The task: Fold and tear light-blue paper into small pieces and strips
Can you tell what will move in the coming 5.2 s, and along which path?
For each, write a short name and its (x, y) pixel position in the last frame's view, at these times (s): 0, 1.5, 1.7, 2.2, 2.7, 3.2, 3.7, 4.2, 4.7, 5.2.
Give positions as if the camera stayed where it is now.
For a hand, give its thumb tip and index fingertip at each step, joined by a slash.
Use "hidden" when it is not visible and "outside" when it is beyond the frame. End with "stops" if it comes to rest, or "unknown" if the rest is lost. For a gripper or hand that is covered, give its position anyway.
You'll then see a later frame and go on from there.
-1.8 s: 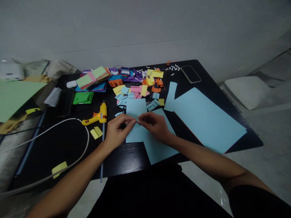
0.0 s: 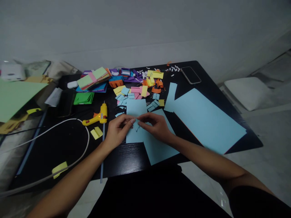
left hand: (134, 120)/(136, 120) (135, 119)/(134, 119) (135, 119)/(135, 120) (135, 120)/(135, 120) (135, 119)/(135, 121) (134, 119)/(133, 126) (132, 124)/(139, 119) (132, 127)/(135, 125) (135, 125)/(135, 125) (134, 124)/(136, 121)

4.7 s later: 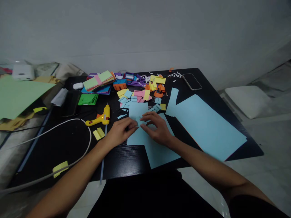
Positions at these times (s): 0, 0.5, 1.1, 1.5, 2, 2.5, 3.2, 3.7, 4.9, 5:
right hand: (141, 125)/(140, 121) (141, 124)/(141, 121) (142, 124)/(141, 123) (141, 125)/(142, 127) (140, 125)/(141, 121) (138, 127)/(138, 123) (139, 125)/(141, 124) stops

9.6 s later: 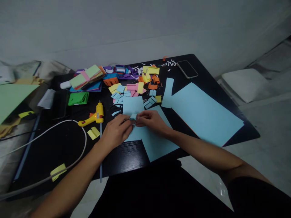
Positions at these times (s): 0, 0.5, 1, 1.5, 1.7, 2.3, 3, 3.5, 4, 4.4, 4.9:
left hand: (131, 125)/(135, 123) (131, 125)/(135, 123) (131, 125)/(136, 124) (131, 125)/(136, 123) (132, 125)/(136, 124) (131, 126)/(136, 124) (132, 123)/(131, 118) (136, 124)/(135, 115) (135, 123)/(130, 119) (134, 125)/(131, 118) (134, 119)/(131, 116)

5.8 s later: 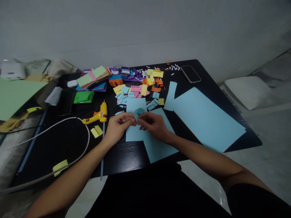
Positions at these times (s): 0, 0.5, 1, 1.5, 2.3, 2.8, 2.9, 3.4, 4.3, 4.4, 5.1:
small folded light-blue paper piece: (138, 114) (137, 114) (138, 115) (138, 115) (137, 118) (139, 119) (138, 119) (137, 120) stops

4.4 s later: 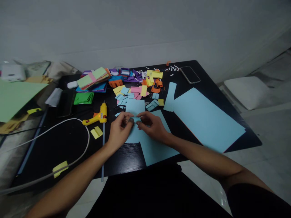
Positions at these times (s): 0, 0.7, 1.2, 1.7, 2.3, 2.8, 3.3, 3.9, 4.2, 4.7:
right hand: (137, 123)/(136, 118) (135, 125)/(136, 118) (140, 121)/(138, 117) (139, 121)/(139, 116) (145, 119)/(139, 117) (137, 121)/(140, 117) stops

